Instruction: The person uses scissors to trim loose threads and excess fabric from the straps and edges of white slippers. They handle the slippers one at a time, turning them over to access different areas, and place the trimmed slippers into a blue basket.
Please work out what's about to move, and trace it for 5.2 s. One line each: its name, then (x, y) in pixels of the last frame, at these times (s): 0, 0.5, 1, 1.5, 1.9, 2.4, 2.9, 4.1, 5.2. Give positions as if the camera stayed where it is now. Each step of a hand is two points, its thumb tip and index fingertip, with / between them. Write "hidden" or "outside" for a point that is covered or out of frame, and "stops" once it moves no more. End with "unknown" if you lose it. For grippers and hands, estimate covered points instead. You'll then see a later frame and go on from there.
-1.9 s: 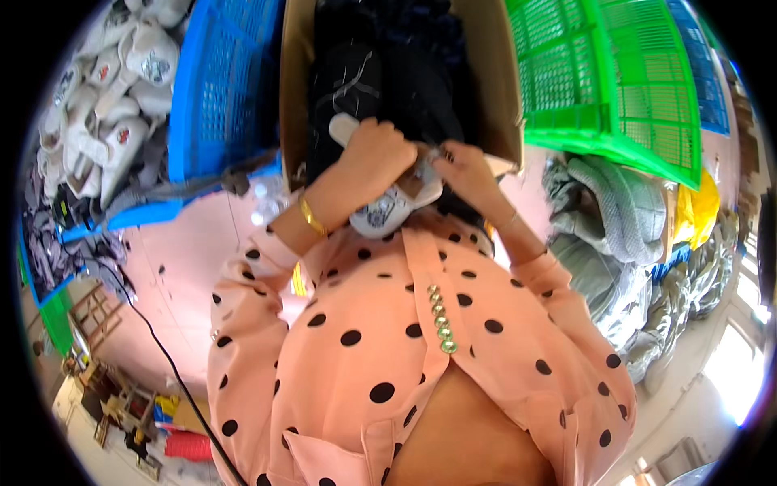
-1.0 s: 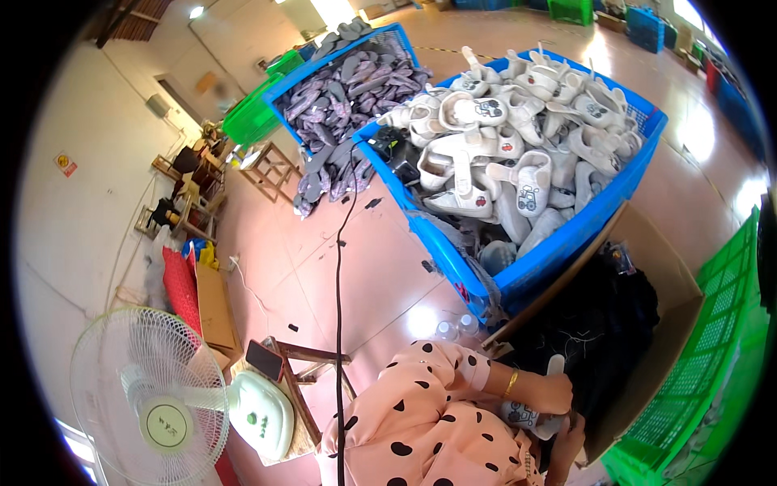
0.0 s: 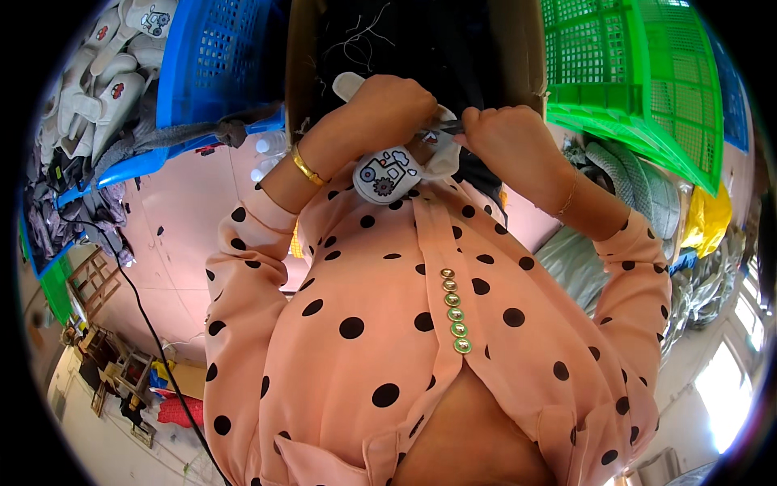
white child's slipper with tractor print: (404, 164) (414, 161) (413, 166) (422, 163) (446, 123) (453, 105) (447, 117) (437, 89) (407, 65)
small metal thread scissors: (450, 125) (450, 114) (452, 107) (486, 120) (498, 106) (489, 113) (496, 117) (484, 89) (464, 90)
left hand: (422, 121)/(417, 120) (425, 115)/(422, 115) (419, 120)/(433, 117) (420, 99)/(420, 97) (349, 17)/(348, 1) (437, 147)/(451, 129) (376, 58)/(389, 33) (425, 148)/(438, 137) (396, 103)/(401, 91)
right hand: (466, 141)/(486, 131) (481, 135)/(477, 129) (480, 135)/(474, 132) (466, 144)/(495, 130) (482, 128)/(494, 102) (475, 121)/(487, 87) (483, 121)/(488, 84) (475, 103)/(480, 61) (448, 100)/(453, 59)

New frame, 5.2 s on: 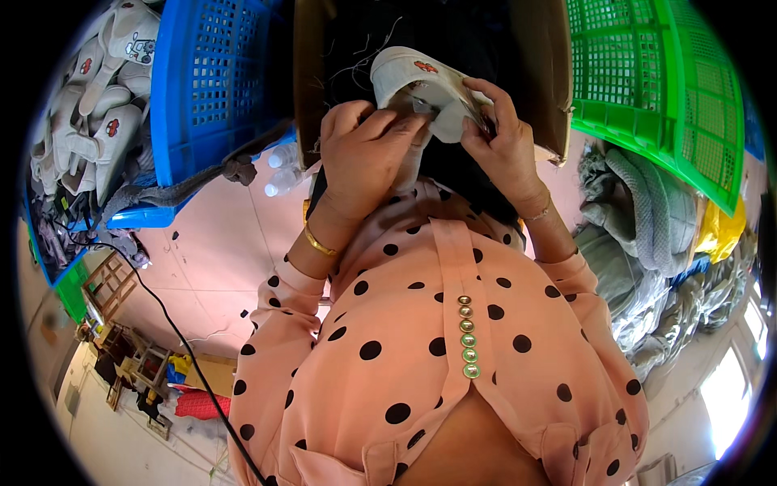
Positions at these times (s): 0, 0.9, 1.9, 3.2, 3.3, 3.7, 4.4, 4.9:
white child's slipper with tractor print: (422, 87) (427, 93) (431, 78) (426, 59) (425, 59) (427, 56) (430, 54) (409, 33)
small metal thread scissors: (484, 115) (488, 103) (474, 142) (472, 133) (468, 134) (462, 139) (468, 134) (506, 120)
left hand: (412, 132)/(418, 119) (425, 156)/(408, 138) (427, 146)/(437, 134) (425, 142)/(436, 125) (427, 142)/(438, 130) (427, 142)/(435, 140) (432, 146)/(444, 127) (426, 142)/(438, 101)
right hand: (466, 124)/(472, 81) (468, 109)/(475, 78) (464, 155)/(501, 142) (465, 152)/(500, 143) (464, 150)/(505, 151) (462, 156)/(509, 158) (462, 157)/(506, 150) (488, 142)/(519, 127)

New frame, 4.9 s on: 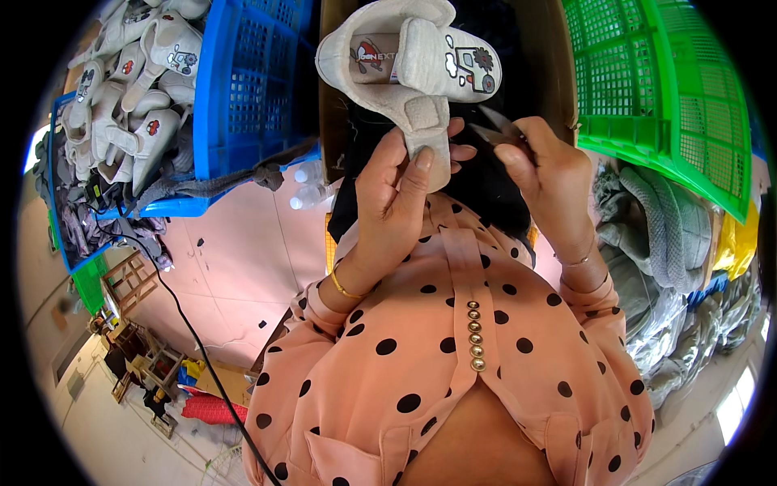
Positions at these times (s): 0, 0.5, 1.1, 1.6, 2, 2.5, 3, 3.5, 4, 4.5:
white child's slipper with tractor print: (413, 58) (455, 66) (468, 82) (493, 45) (508, 23) (484, 20) (458, 1) (383, 12) (428, 61) hidden
small metal thread scissors: (500, 130) (535, 64) (561, 112) (586, 87) (607, 83) (594, 85) (570, 89) (570, 50) (487, 56) (717, 114)
left hand: (428, 150)/(440, 115) (446, 153)/(467, 126) (413, 149)/(438, 104) (419, 119)/(419, 94) (331, 59)/(345, 47) (379, 55)/(381, 43) (409, 49)/(399, 18) (400, 61)/(418, 38) (403, 122)/(414, 109) (146, 104)/(144, 82)
right hand: (483, 150)/(514, 137) (524, 75)/(505, 93) (528, 112)/(529, 89) (553, 80)/(547, 70) (571, 66)/(570, 52) (552, 64)/(565, 42) (533, 80)/(552, 28) (553, 45)/(525, 36) (459, 94)/(463, 37) (737, 116)/(713, 79)

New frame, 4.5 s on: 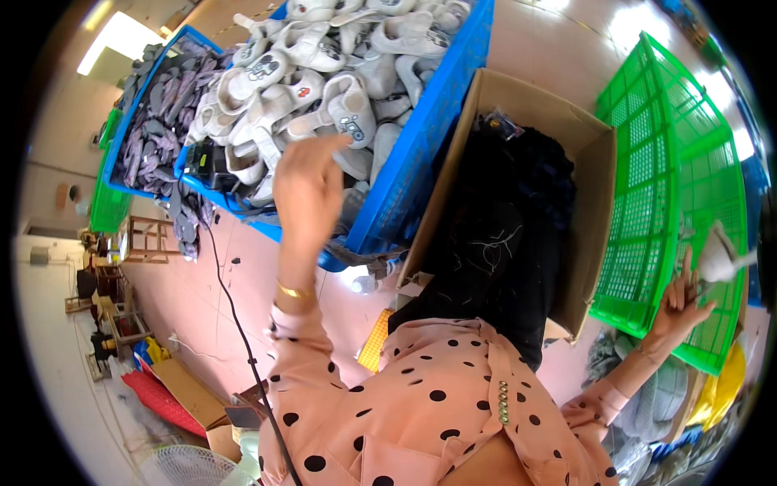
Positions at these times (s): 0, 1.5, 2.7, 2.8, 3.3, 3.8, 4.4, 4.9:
white child's slipper with tractor print: (347, 112) (484, 316) (476, 318) (475, 322) (482, 322) (487, 328) (484, 324) (490, 331)
small metal thread scissors: (692, 289) (527, 308) (524, 306) (527, 307) (520, 315) (555, 300) (523, 320) (537, 314)
left hand: (336, 162)/(344, 144) (492, 376)/(501, 366) (501, 288)/(499, 289) (500, 287)/(500, 292) (500, 330)/(510, 300) (514, 317)/(515, 314) (517, 299)/(514, 299) (514, 287)/(512, 295)
right hand: (709, 287)/(697, 263) (506, 317)/(508, 300) (507, 311)/(509, 304) (510, 309)/(512, 307) (515, 322)/(511, 308) (539, 300)/(534, 310) (517, 328)/(534, 332) (527, 322)/(536, 317)

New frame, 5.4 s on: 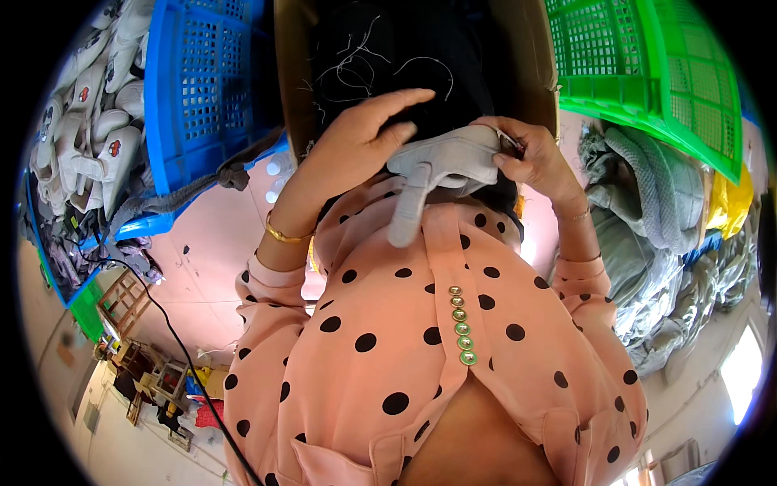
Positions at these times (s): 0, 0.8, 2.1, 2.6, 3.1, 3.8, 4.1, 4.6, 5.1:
white child's slipper with tractor print: (447, 160) (441, 156) (438, 152) (429, 150) (434, 157) (447, 163) (436, 160) (436, 153) (413, 191)
small metal thread scissors: (509, 142) (483, 122) (475, 119) (476, 118) (479, 126) (469, 136) (466, 128) (462, 101) (449, 151)
left hand: (412, 131)/(429, 93) (428, 111)/(428, 122) (432, 127)/(427, 128) (425, 120)/(419, 128) (448, 126)/(426, 144) (445, 111)/(432, 138) (418, 97)/(411, 116) (399, 173)/(400, 149) (394, 145)/(398, 151)
right hand: (495, 161)/(476, 126) (455, 141)/(456, 115) (450, 135)/(457, 112) (453, 136)/(458, 115) (452, 140)/(461, 117) (469, 148)/(498, 140) (461, 139)/(490, 132) (451, 114)/(478, 108) (439, 169)/(473, 150)

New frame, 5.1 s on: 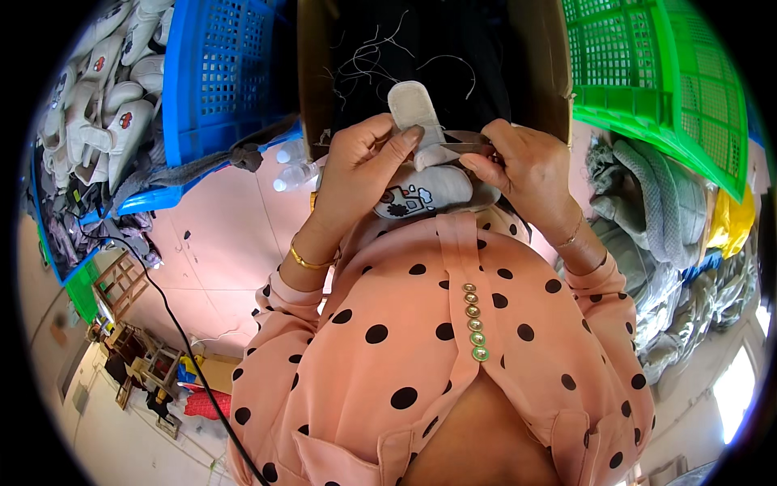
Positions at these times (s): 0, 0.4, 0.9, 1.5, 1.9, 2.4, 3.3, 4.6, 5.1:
white child's slipper with tractor print: (431, 182) (453, 176) (455, 167) (450, 162) (446, 158) (451, 163) (450, 166) stops
small metal thread scissors: (469, 146) (470, 97) (464, 82) (473, 78) (470, 121) (462, 114) (461, 118) (485, 117) (482, 119)
left hand: (415, 135)/(418, 142) (444, 142)/(448, 130) (441, 131)/(443, 123) (440, 132)/(437, 118) (441, 125)/(441, 122) (443, 128)/(446, 119) (447, 130)/(447, 121) (442, 118)/(445, 109) (438, 119)/(443, 112)
right hand: (458, 162)/(492, 147) (445, 114)/(453, 118) (448, 99)/(449, 117) (454, 89)/(456, 111) (465, 137)/(501, 127) (464, 127)/(501, 122) (471, 128)/(501, 121) (483, 131)/(522, 126) (483, 135)/(523, 126)

